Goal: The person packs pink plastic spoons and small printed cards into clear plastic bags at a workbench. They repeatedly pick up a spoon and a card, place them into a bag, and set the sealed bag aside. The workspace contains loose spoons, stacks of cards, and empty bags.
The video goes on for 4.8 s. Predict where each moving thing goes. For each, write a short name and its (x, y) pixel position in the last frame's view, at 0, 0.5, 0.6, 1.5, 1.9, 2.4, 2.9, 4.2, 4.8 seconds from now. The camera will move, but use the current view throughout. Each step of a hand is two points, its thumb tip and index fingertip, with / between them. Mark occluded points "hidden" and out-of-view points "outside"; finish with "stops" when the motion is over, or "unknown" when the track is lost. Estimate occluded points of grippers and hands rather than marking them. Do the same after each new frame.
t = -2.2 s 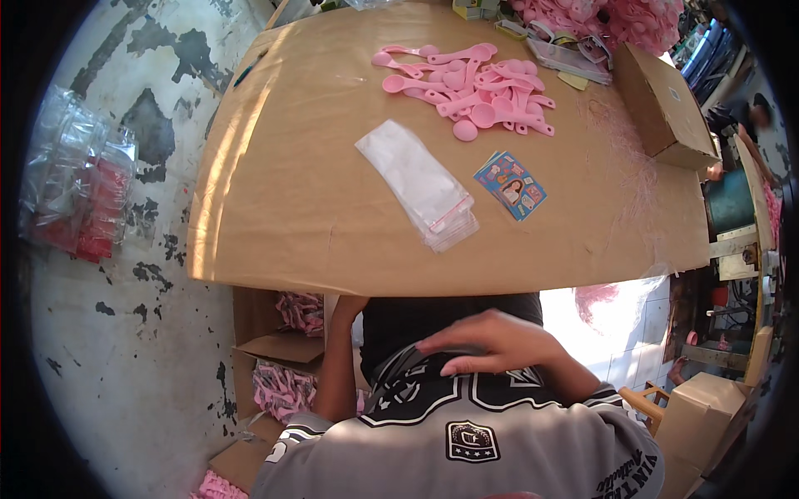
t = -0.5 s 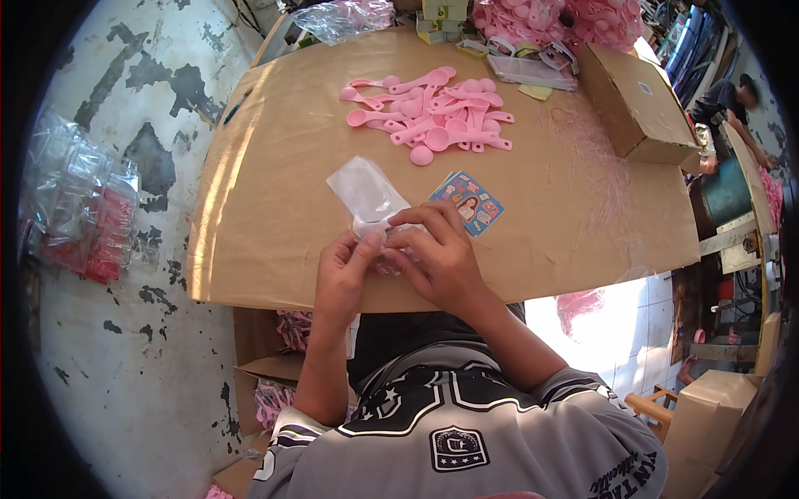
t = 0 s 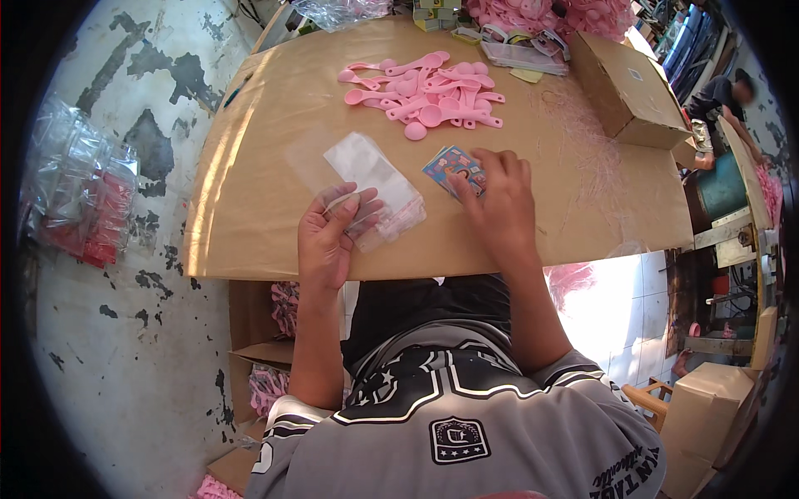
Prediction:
clear plastic bag: (335, 182) (339, 196) (343, 182) (376, 171) (374, 168) (396, 177) (405, 179) (348, 190) (322, 189)
blue printed card: (459, 172) (467, 168) (482, 155) (442, 191) (467, 185) (429, 204) (408, 177) (349, 190) (316, 188)
left hand: (350, 198)/(353, 187) (338, 195)/(339, 181) (336, 178)/(337, 164) (368, 161)/(367, 148) (367, 164)/(364, 145) (387, 168)/(389, 147) (409, 183)/(410, 163) (333, 162)/(347, 144) (290, 166)/(304, 153)
right hand: (453, 183)/(474, 161) (489, 171)/(499, 166) (499, 160)/(504, 160) (472, 187)/(471, 180) (491, 191)/(494, 183) (455, 208)/(458, 196) (444, 194)/(452, 185) (415, 218)/(396, 198) (494, 130)/(493, 122)

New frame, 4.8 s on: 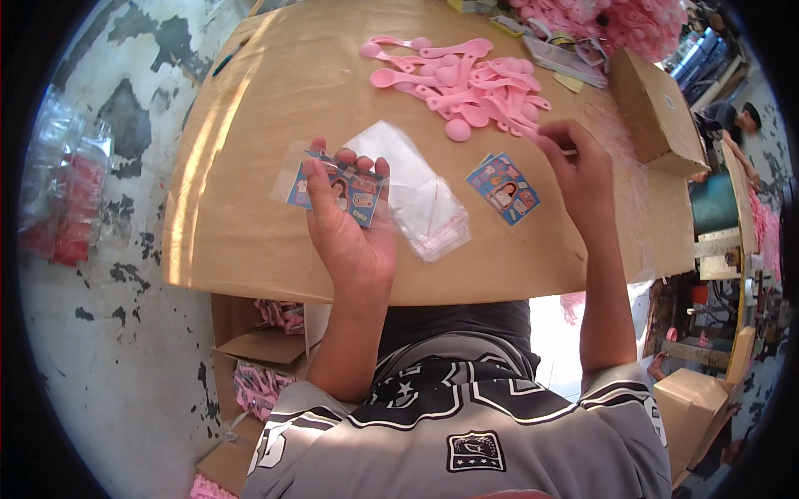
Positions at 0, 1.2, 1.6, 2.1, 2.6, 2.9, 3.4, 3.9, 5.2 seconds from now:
clear plastic bag: (340, 191) (409, 198) (430, 222) (471, 214) (456, 237) (451, 241) (475, 248) (458, 238) (457, 238)
blue printed card: (337, 192) (409, 196) (411, 203) (470, 225) (456, 249) (452, 253) (474, 259) (458, 245) (456, 244)
pink plastic spoon: (502, 119) (406, 184) (406, 189) (485, 184) (463, 210) (455, 215) stops
left hand: (305, 163)/(320, 144) (395, 157)/(422, 139) (398, 158)/(429, 142) (438, 187)/(452, 156) (453, 208)/(451, 171) (455, 219)/(446, 161) (476, 235)/(477, 172) (454, 214)/(453, 179) (436, 220)/(436, 192)
right hand: (542, 141)/(540, 132) (444, 247)/(451, 202) (475, 217)/(448, 195) (488, 211)/(499, 149) (471, 227)/(493, 157) (485, 184)/(490, 159) (501, 172)/(502, 155) (611, 171)/(605, 157) (486, 217)/(478, 210)

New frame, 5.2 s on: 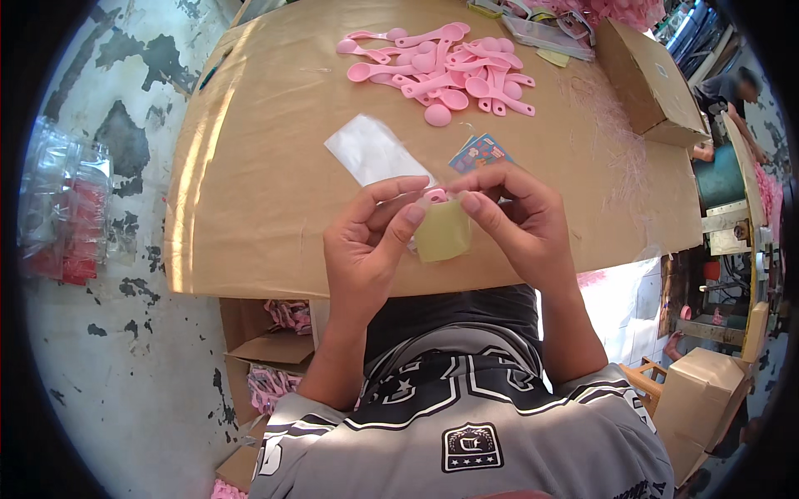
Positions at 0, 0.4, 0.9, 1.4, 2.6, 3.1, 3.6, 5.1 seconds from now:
clear plastic bag: (443, 225) (447, 234) (447, 239) (403, 218) (267, 166) stops
blue printed card: (443, 231) (446, 239) (447, 244) (402, 221) (268, 168) stops
pink plastic spoon: (437, 197) (440, 204) (439, 207) (404, 205) (262, 165) stops
clear plastic bag: hidden hidden hidden (379, 175) (383, 179) (365, 170) (377, 182) (414, 178)
blue printed card: hidden hidden hidden hidden hidden (466, 163) (466, 163) (430, 184)
blue printed card: (486, 156) (486, 156) (486, 156) (486, 156) (486, 156) (499, 169) (506, 152) (514, 153)
left hand: (416, 207)/(415, 179) (410, 223)/(413, 206) (412, 225)/(416, 207) (394, 224)/(395, 187) (364, 188)/(385, 168) (381, 189)/(387, 167) (372, 173)/(381, 151) (433, 179)/(420, 133)
right hand: (467, 200)/(460, 195) (476, 208)/(467, 206) (466, 221)/(462, 205) (495, 177)/(504, 142) (505, 179)/(522, 161) (508, 179)/(527, 160) (547, 151)/(549, 136) (463, 193)/(457, 175)

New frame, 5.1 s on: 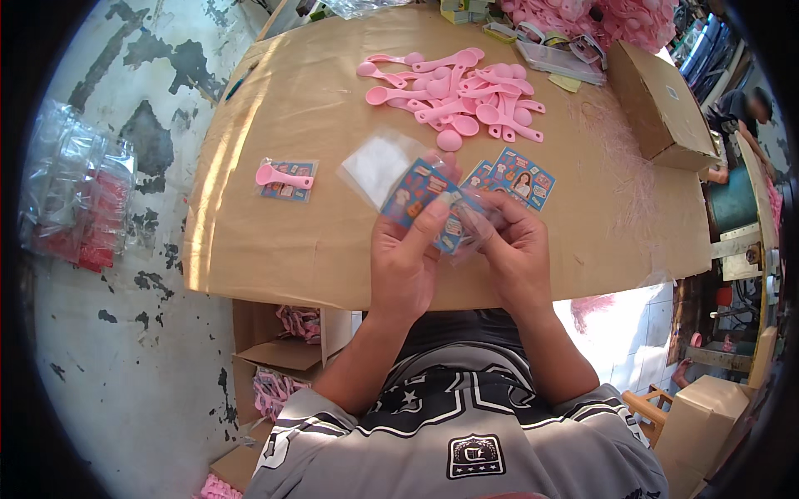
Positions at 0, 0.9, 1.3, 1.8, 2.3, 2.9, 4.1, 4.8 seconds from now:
clear plastic bag: (422, 200) (382, 221) (370, 219) (343, 221) (364, 207) (385, 204) (454, 225) (470, 222)
blue printed card: (433, 207) (377, 218) (357, 215) (331, 217) (361, 202) (378, 196) (435, 203) (466, 238)
pink plastic spoon: (508, 122) (508, 122) (510, 125) (515, 133) (435, 222) (457, 222) (430, 192) (485, 199)
left hand: (439, 201)/(431, 158) (353, 184)/(369, 162) (330, 188)/(351, 168) (294, 195)/(309, 170) (319, 182)/(339, 153) (332, 174)/(354, 143) (412, 155)/(450, 144) (468, 209)/(469, 179)
right hand: (467, 216)/(464, 199) (471, 225)/(476, 209) (537, 148)/(537, 130) (549, 156)/(551, 149) (486, 237)/(482, 227) (507, 237)/(504, 227) (491, 223)/(478, 195) (480, 226)/(501, 164)

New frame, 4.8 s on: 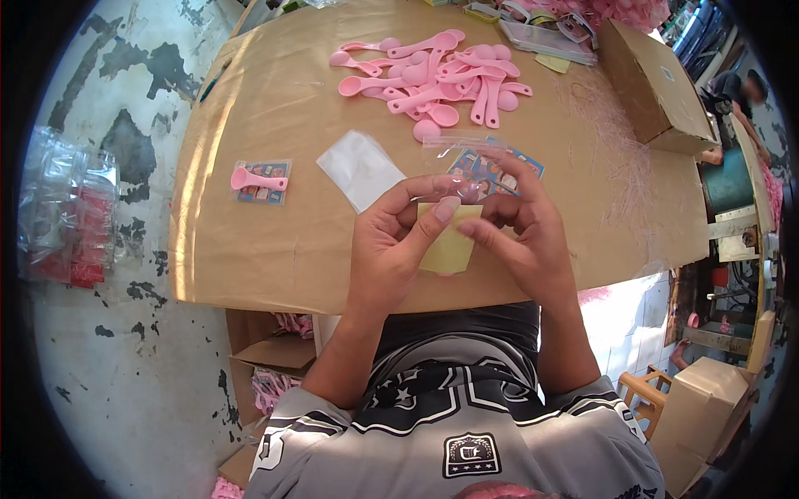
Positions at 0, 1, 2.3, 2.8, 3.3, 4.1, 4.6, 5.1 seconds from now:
clear plastic bag: (452, 218) (454, 230) (448, 246) (323, 190) (276, 167) stops
blue printed card: (447, 237) (453, 246) (448, 248) (320, 197) (276, 170) stops
pink plastic spoon: (467, 193) (455, 211) (442, 210) (329, 186) (271, 164) stops
clear plastic bag: hidden hidden hidden (376, 201) (376, 201) (366, 226) (385, 221) (352, 201)
blue printed card: (512, 167) (512, 167) (512, 167) (512, 167) (512, 167) (512, 167) (508, 165) (464, 199)
left hand: (448, 205)/(449, 172) (453, 215)/(454, 174) (414, 227)/(418, 218) (318, 207)/(307, 160) (335, 246)/(341, 218) (364, 214)/(372, 191) (386, 214)/(397, 185) (362, 197)/(366, 171)
right hand: (463, 223)/(484, 154) (614, 156)/(624, 145) (478, 221)/(470, 218) (502, 187)/(503, 171) (426, 229)/(429, 217) (520, 189)/(533, 159) (519, 181)/(531, 163) (475, 218)/(472, 203)

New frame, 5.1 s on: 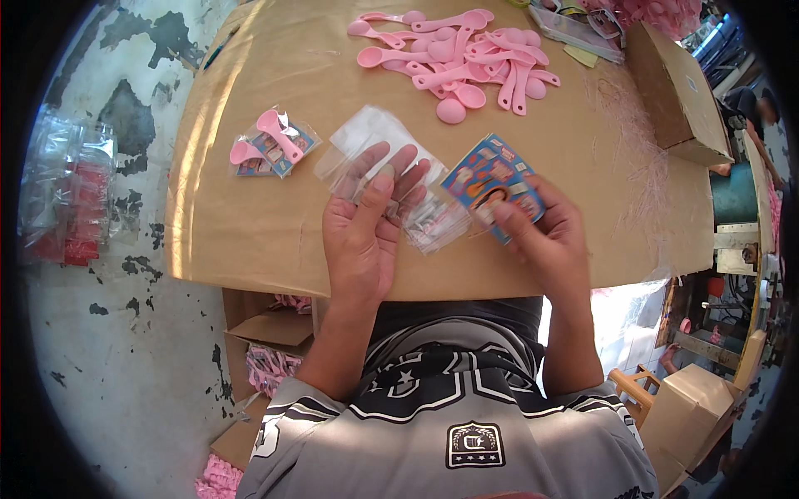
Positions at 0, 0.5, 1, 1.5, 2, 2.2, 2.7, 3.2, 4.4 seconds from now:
clear plastic bag: (375, 181) (400, 195) (419, 185) (403, 231) (379, 218) (349, 217) (332, 236) (313, 229) (420, 210)
blue printed card: (494, 188) (441, 219) (422, 189) (408, 224) (386, 211) (355, 207) (331, 225) (321, 221) (409, 202)
pink plastic spoon: hidden hidden hidden hidden hidden hidden (490, 37) (512, 86) (407, 182)
left hand: (380, 176)/(384, 147) (402, 182)/(407, 150) (442, 206)/(440, 167) (387, 193)/(356, 123) (378, 177)/(378, 128) (339, 171)/(352, 138) (312, 187)/(332, 162) (289, 192)/(304, 168) (378, 161)/(402, 127)
right hand: (500, 208)/(496, 191) (442, 240)/(441, 229) (466, 204)/(467, 187) (449, 222)/(459, 207) (437, 235)/(463, 182) (448, 266)/(438, 256) (506, 42)/(486, 32) (575, 83)/(571, 72) (474, 233)/(486, 210)

